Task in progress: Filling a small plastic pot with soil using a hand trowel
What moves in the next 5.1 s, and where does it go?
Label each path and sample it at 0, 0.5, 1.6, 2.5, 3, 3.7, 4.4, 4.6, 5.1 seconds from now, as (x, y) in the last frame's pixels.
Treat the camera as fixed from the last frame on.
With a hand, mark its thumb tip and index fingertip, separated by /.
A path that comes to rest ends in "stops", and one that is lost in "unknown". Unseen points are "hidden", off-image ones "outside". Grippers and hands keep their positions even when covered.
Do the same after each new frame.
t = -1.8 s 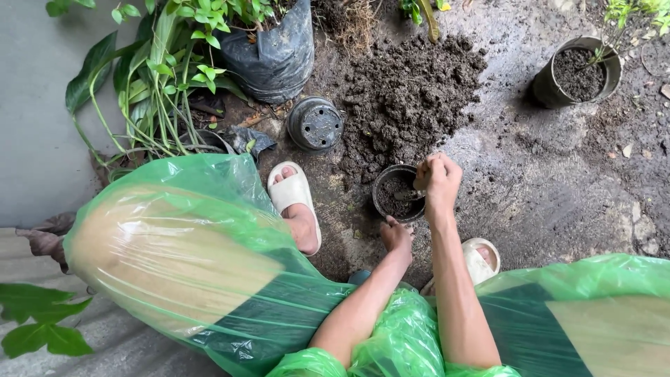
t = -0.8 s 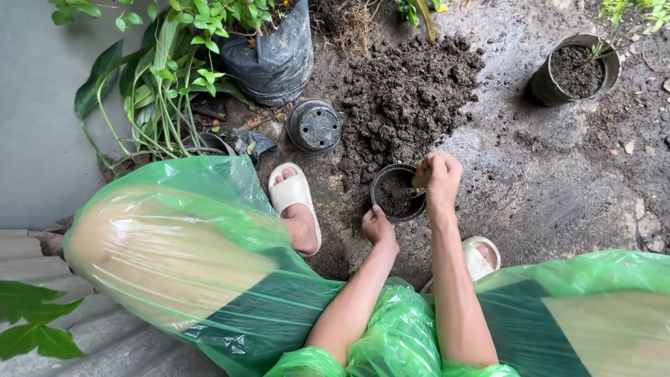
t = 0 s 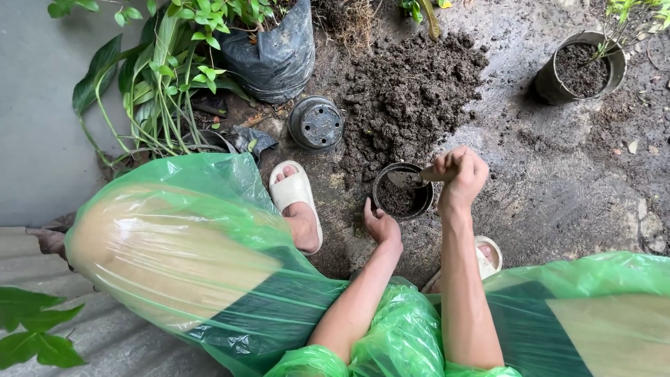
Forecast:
hand trowel with wooden handle: (421, 177) (418, 173) (406, 193) (428, 198) (422, 204) (416, 183) (428, 174) stops
left hand: (378, 210)/(368, 199) (377, 210)/(372, 195) (353, 204)/(368, 193) stops
right hand: (458, 155)/(449, 165) (451, 158)/(444, 170) (420, 179)/(426, 190) (427, 159)/(425, 173) (411, 152)/(411, 167) (435, 147)/(429, 155) (438, 139)/(451, 142) (447, 142)/(462, 145) (444, 144)/(459, 147)

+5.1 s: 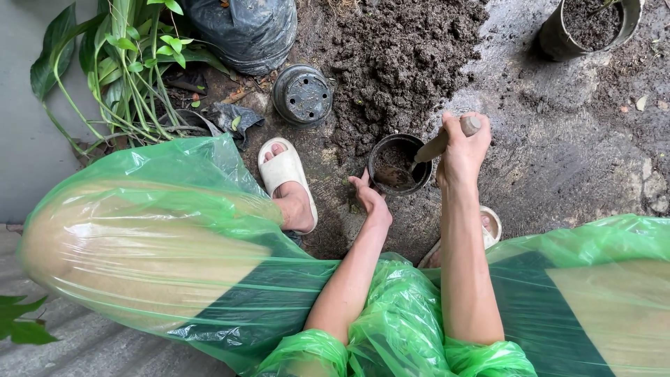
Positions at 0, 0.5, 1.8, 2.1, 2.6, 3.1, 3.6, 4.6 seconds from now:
left hand: (349, 180)/(365, 168) (347, 179)/(365, 167) (350, 177)/(366, 168) (351, 177)/(366, 167) (351, 178)/(366, 169) (351, 180)/(365, 171) (356, 178)/(368, 170) (372, 176)/(368, 169)
right hand: (443, 115)/(460, 119) (443, 118)/(463, 118) (449, 119)/(467, 117) (457, 117)/(474, 118) (455, 118)/(474, 119) (447, 116)/(466, 115) (426, 118)/(446, 108) (418, 120)/(432, 105)

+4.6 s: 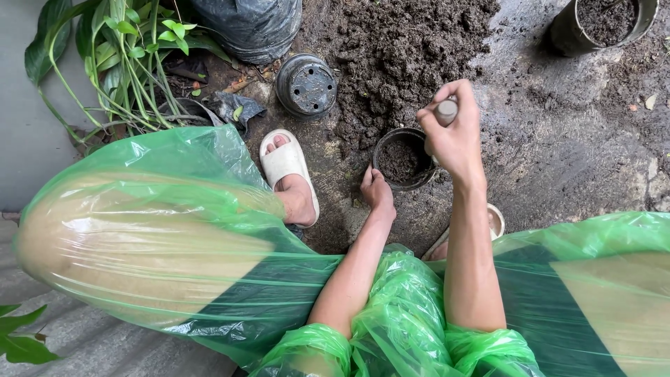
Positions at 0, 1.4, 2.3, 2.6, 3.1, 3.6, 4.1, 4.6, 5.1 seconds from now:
hand trowel with wooden handle: (435, 138) (438, 122) (424, 150) (428, 153) (424, 154) (440, 147) (441, 147) (442, 147) (447, 147)
right hand: (427, 113)/(442, 99) (421, 119)/(432, 102) (437, 108)/(444, 117) (448, 106)/(457, 115) (437, 112)/(444, 125) (487, 112)/(475, 127) (496, 123)/(486, 131) (488, 120)/(480, 132) (495, 122)/(485, 135)

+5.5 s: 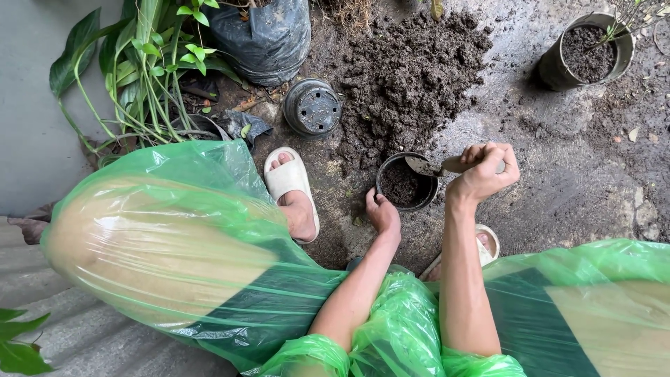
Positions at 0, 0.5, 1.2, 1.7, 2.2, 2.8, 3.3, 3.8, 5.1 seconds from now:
hand trowel with wooden handle: (444, 167) (440, 167) (433, 164) (421, 169) (421, 171) (419, 169) (432, 169) (427, 178) (427, 183)
right hand: (491, 144)/(482, 154) (487, 147)/(476, 153) (470, 140)/(460, 153) (452, 141)/(445, 153) (444, 140)/(438, 154) (447, 141)/(441, 155) (477, 142)/(470, 153) (458, 144)/(448, 160) (450, 154)/(440, 163)

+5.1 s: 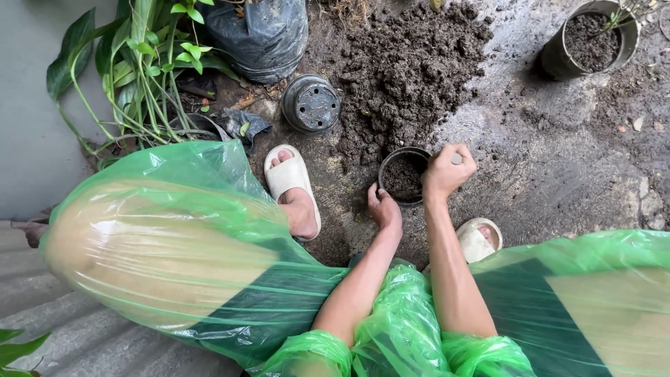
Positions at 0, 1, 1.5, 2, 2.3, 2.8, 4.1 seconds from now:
right hand: (450, 145)/(440, 155) (440, 141)/(428, 154) (456, 131)/(442, 146) (440, 138)/(430, 149) (439, 135)/(430, 148) (448, 128)/(435, 144) (459, 130)/(447, 143)

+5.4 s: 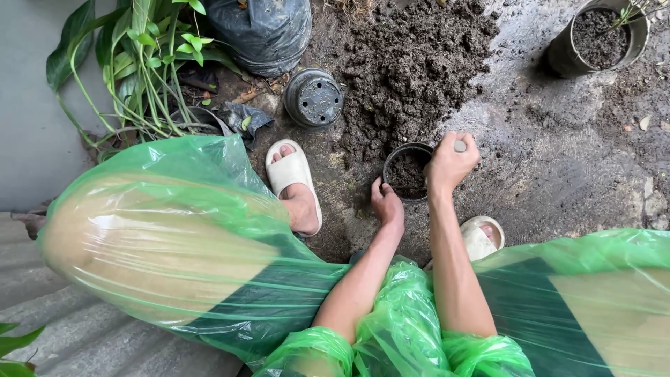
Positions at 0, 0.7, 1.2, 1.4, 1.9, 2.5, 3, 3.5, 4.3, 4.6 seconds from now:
hand trowel with wooden handle: (426, 174) (428, 167) (435, 160) (431, 165) (447, 168) (454, 159) (445, 159) (430, 163) (432, 172) (437, 176)
left hand: (383, 185)/(380, 177) (384, 184)/(381, 176) (382, 179)/(379, 176) (382, 179)/(378, 175) (382, 179)/(379, 168) (380, 182)/(380, 169) (381, 181)/(383, 167) (379, 170)/(387, 172) (384, 176)/(381, 169) (381, 176)/(379, 169)
right hand: (453, 135)/(447, 144) (446, 134)/(440, 143) (453, 120)/(447, 134) (442, 128)/(439, 142) (474, 131)/(468, 145) (510, 124)/(498, 141) (491, 118)/(480, 138) (449, 116)/(447, 138) (431, 128)/(437, 145) (433, 135)/(439, 152)

